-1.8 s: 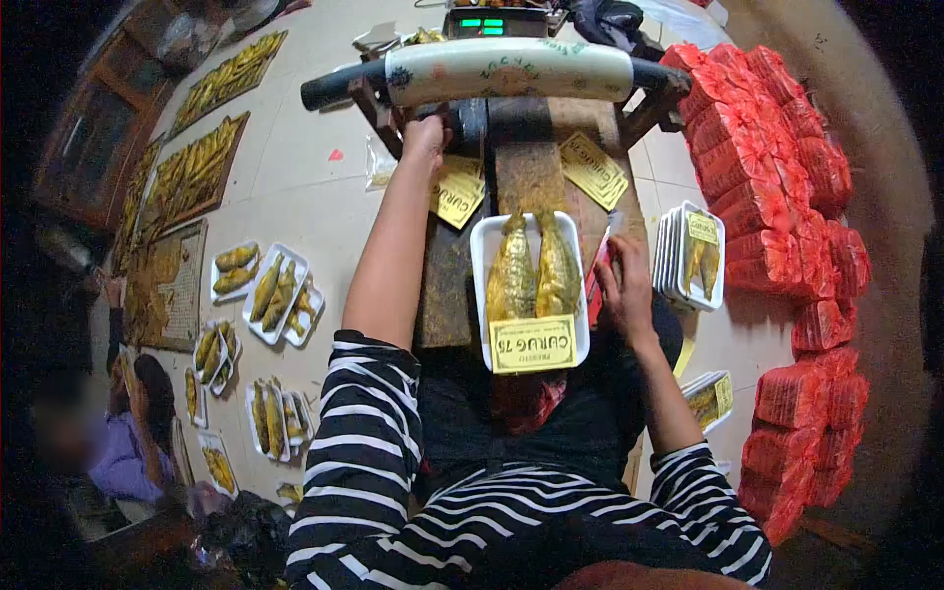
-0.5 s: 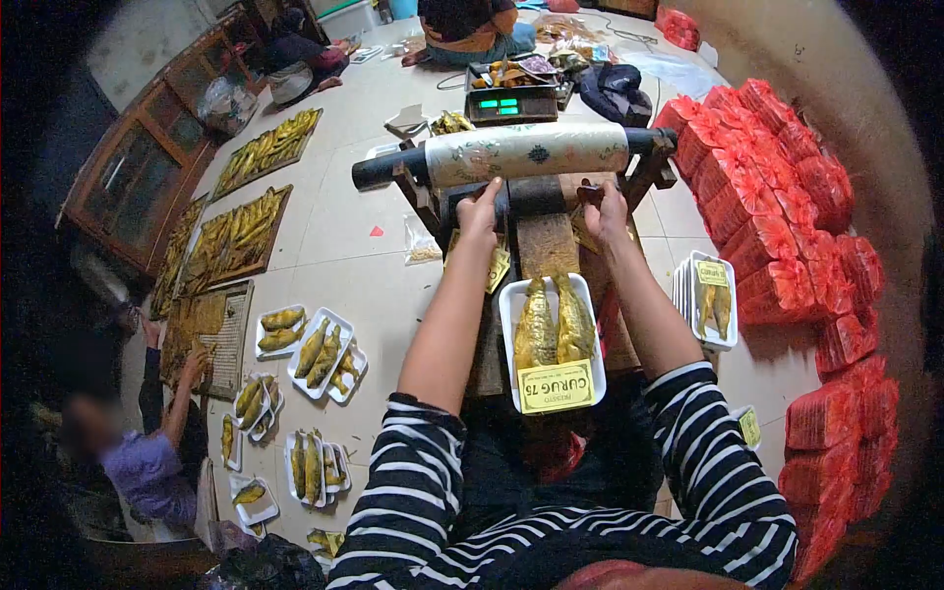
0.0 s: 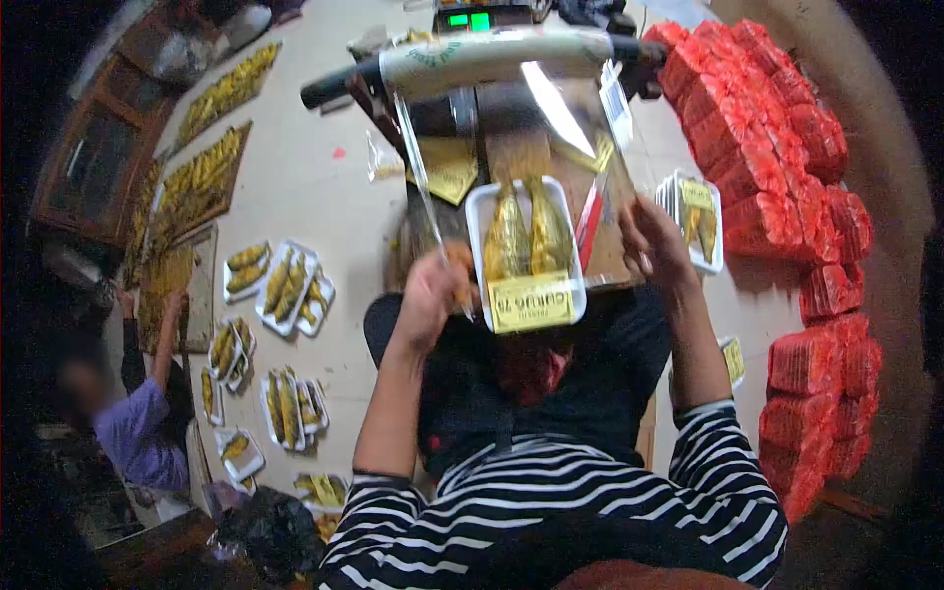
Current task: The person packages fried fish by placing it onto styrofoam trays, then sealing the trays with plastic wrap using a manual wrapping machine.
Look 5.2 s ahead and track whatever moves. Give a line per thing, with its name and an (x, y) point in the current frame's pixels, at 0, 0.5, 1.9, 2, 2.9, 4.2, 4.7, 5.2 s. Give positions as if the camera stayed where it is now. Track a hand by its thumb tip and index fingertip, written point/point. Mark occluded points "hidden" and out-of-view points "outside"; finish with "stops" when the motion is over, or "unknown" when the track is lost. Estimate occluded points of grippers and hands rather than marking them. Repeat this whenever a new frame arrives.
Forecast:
white foam tray of fried fish: (525, 254) (521, 249) (534, 294) (531, 297) (528, 271) (520, 270) (524, 268) (608, 303)
left hand: (455, 260)/(471, 263) (488, 308)/(491, 300) (531, 335)/(514, 325) (531, 330)/(477, 295) (475, 228)/(473, 226) (445, 252)/(455, 246) (449, 251)/(462, 246) (594, 332)/(608, 303)
right hand: (643, 194)/(628, 227) (610, 301)/(586, 294) (571, 294)/(591, 254) (569, 255)/(567, 223) (609, 228)/(618, 208) (548, 181)/(550, 184) (533, 212)/(540, 205) (650, 239)/(636, 231)

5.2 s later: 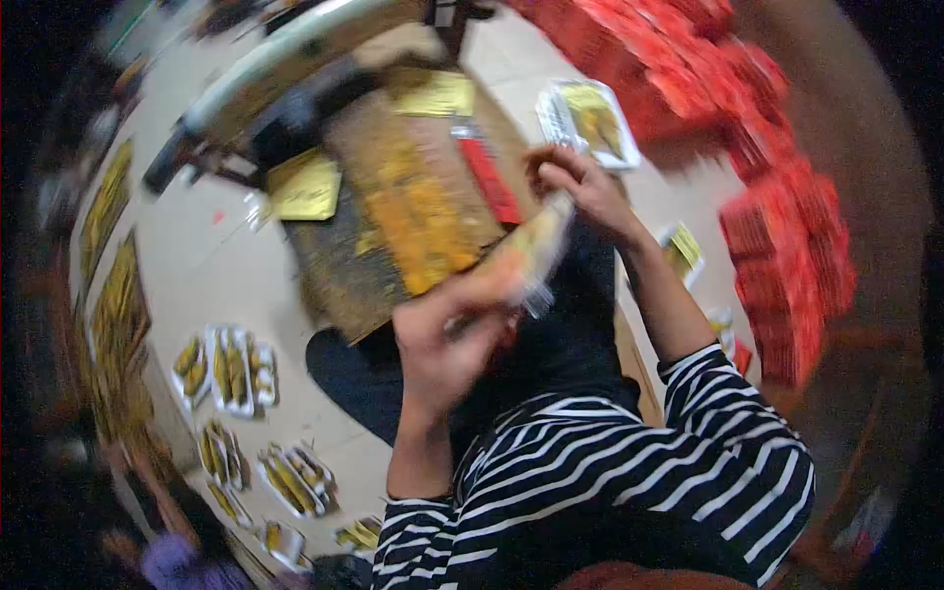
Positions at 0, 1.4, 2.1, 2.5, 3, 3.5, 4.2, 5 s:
white foam tray of fried fish: (519, 263) hidden hidden hidden (677, 260) stops
white foam tray of fried fish: (291, 481) (291, 481) (294, 475) (284, 388) (419, 242) (420, 240) (420, 240) (461, 257)
yellow paper label: hidden (441, 88) (485, 120) (446, 110) (436, 290) (441, 287) (441, 287) (486, 307)
left hand: (512, 310)/(511, 275) (306, 471)/(301, 482) (298, 513)/(307, 510) (305, 455)/(306, 452) (390, 325)/(398, 317) (264, 109)/(257, 108) (273, 215)/(282, 205) (449, 341)/(454, 343)
right hand: (542, 169)/(525, 165) (465, 72)/(451, 57) (507, 130)/(505, 123) (477, 128)/(473, 115) (462, 266)/(440, 231) (469, 123)/(467, 89) (488, 41)/(456, 66) (514, 294)/(486, 294)

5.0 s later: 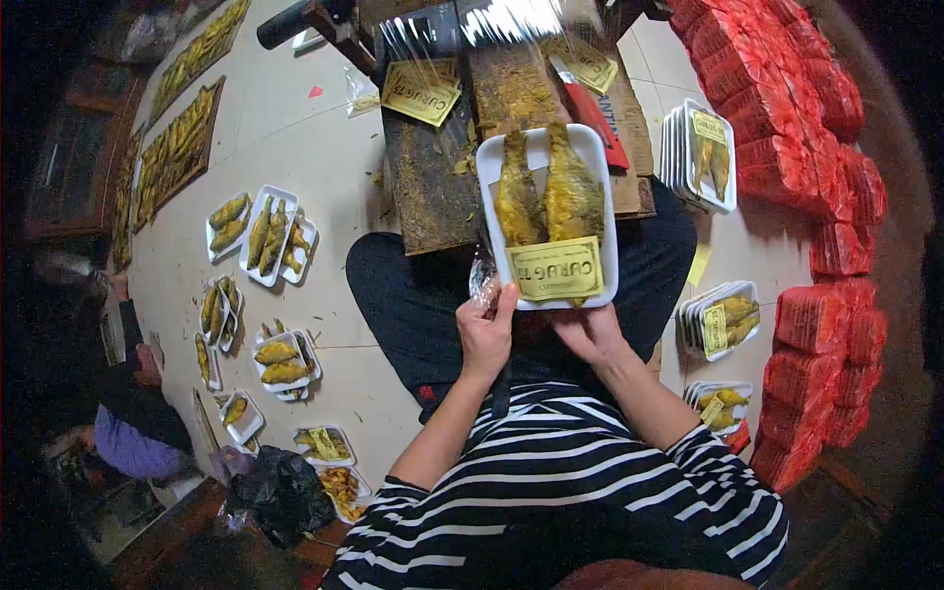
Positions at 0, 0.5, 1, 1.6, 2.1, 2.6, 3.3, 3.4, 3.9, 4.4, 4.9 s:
white foam tray of fried fish: (547, 215) (536, 247) (515, 227) (518, 207) (512, 214) (519, 203) (566, 202) (666, 231) (735, 325) (749, 301) (749, 301)
red utility knife: (593, 121) (593, 121) (593, 121) (582, 109) (487, 122) (608, 145) (590, 139) stops
yellow paper label: (555, 270) (539, 299) (527, 283) hidden hidden hidden hidden hidden (759, 316) (752, 310) (752, 310)
left hand: (509, 285)/(511, 290) (504, 298)/(513, 281) (529, 260)/(454, 195) (469, 155)/(464, 143) (451, 165)/(456, 165) (435, 178)/(441, 179) (557, 191)/(496, 131) (688, 308)/(668, 210) (666, 277)/(672, 250) (298, 351)/(304, 350) (307, 376)/(305, 377)
right hand: (587, 269)/(560, 258) (572, 292)/(545, 285) (571, 172)/(560, 140) (590, 137)/(587, 123) (522, 141)/(486, 117) (629, 188)/(607, 145) (555, 201)/(546, 143) (657, 249)/(660, 189) (761, 338)/(753, 336) (703, 155)/(700, 138) (612, 54)/(611, 51)

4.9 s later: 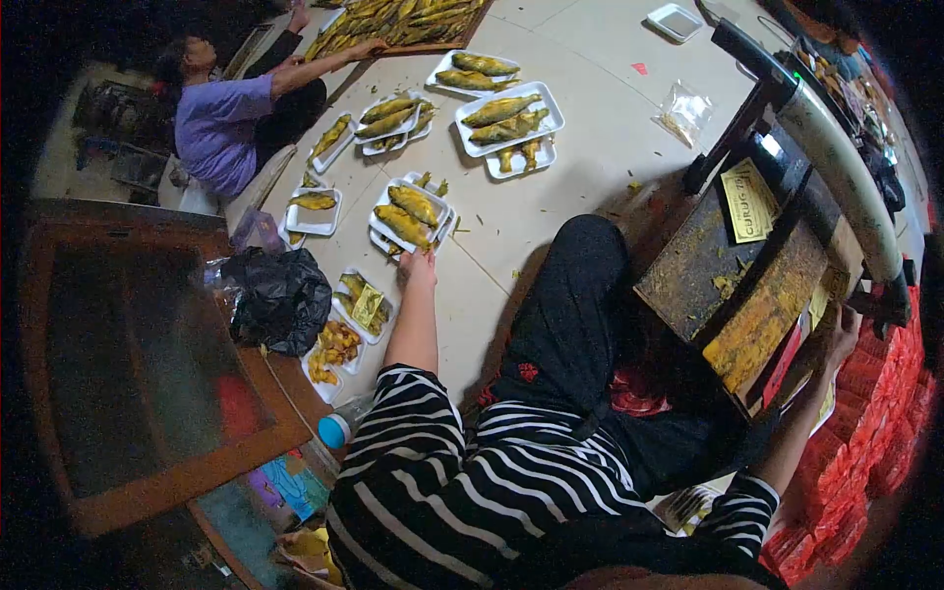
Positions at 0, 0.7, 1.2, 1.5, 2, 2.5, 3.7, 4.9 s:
white foam tray of fried fish: (410, 215) (746, 332) (756, 339) (756, 339) (756, 339) (756, 339) (697, 379) (730, 344)
red utility knife: (783, 361) (783, 361) (783, 361) (783, 361) (783, 361) (783, 361) (783, 361) (797, 330)
roll of plastic wrap: (841, 174) (841, 174) (841, 174) (841, 174) (844, 184) (868, 233) hidden (849, 182)
yellow paper label: (820, 305) (795, 386) (743, 380) (743, 380) (743, 380) (743, 380) (664, 411) hidden
yellow paper label: hidden (823, 374) (822, 341) (841, 285) (823, 272) stops
left hand: (417, 247)/(413, 244) (791, 288)/(795, 286) (782, 157)/(779, 152) (769, 130)/(767, 116) (813, 154)/(817, 155) (665, 378)/(661, 373) (659, 386)/(668, 390) (753, 286)/(750, 280)
right hand: (841, 307)/(841, 303) (823, 382)/(823, 370) (820, 356)/(827, 345) (831, 300)/(847, 295) (864, 259)/(865, 258) (754, 466)/(732, 472) (673, 425)/(664, 406) (788, 362)/(807, 348)

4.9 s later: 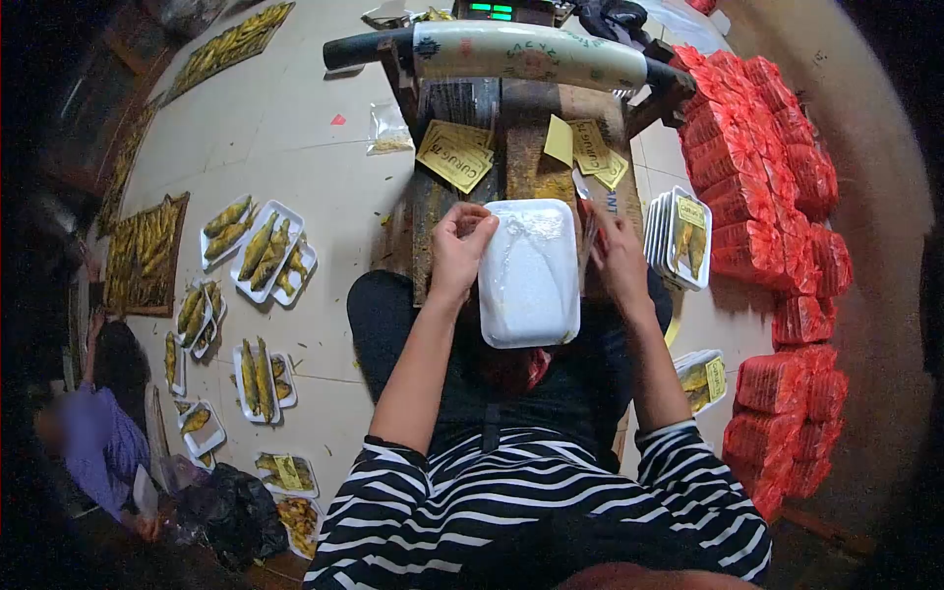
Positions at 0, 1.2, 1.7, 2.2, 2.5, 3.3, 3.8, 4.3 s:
white foam tray of fried fish: (528, 273) (533, 276) (578, 282) (719, 390) (705, 380) stops
white foam tray of fried fish: (255, 379) (255, 379) (255, 379) (255, 379) (255, 379) (257, 383) (254, 368) (527, 251)
red utility knife: (586, 202) (596, 230) stops
yellow paper label: (559, 140) (559, 140) (559, 140) (559, 140) (559, 140) (630, 152) (600, 207) (652, 196)
left hand: (494, 218)/(489, 216) (464, 239)/(469, 237) (580, 287)/(573, 255) (677, 407)/(700, 382) (607, 338)/(616, 314) (254, 428)/(257, 429) (246, 409)/(248, 407) (484, 315)/(479, 298)
right hand: (596, 234)/(603, 207) (586, 239)/(584, 231) (650, 241)/(638, 226) (723, 410)/(717, 401) (723, 395)/(733, 393) (632, 173)/(640, 153) (614, 213)/(630, 192) (660, 221)/(661, 208)

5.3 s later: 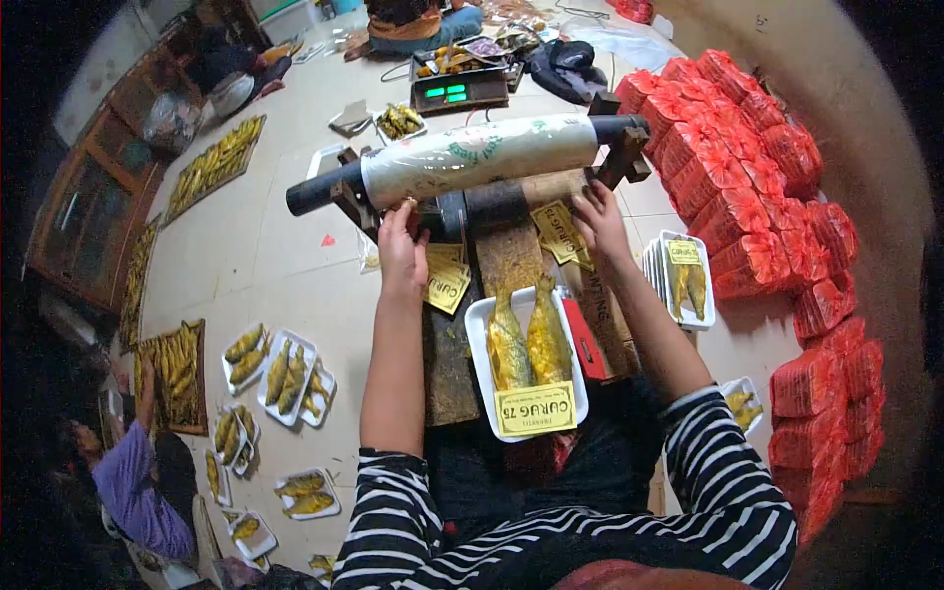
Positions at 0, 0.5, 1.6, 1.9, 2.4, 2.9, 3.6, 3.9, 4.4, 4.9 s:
white foam tray of fried fish: (525, 361) (525, 361) (551, 383) (531, 415) (531, 409) (506, 396) (526, 380) (528, 374) (529, 374) (629, 391)
red utility knife: (580, 330) (580, 330) (580, 330) (580, 330) (580, 330) (580, 330) (504, 335) (612, 301) (588, 382) (588, 382)
yellow paper label: (535, 409) (535, 409) (561, 430) (533, 462) (531, 455) hidden hidden hidden hidden hidden
left hand: (404, 206)/(406, 202) (430, 289)/(436, 297) (471, 441)/(480, 432) (520, 462)/(530, 447) (535, 443)/(477, 407) (470, 327)/(474, 335) (461, 352)/(466, 353) (452, 356)/(459, 362) (473, 358)/(466, 353) (678, 443)/(660, 366)
right hand: (580, 196)/(591, 181) (640, 229)/(618, 242) (600, 425)/(578, 422) (563, 458)/(543, 454) (569, 368)/(565, 345) (575, 450)/(554, 447) (529, 348)/(502, 328) (638, 311)/(615, 302) (543, 337)/(541, 328) (630, 407)/(633, 359)

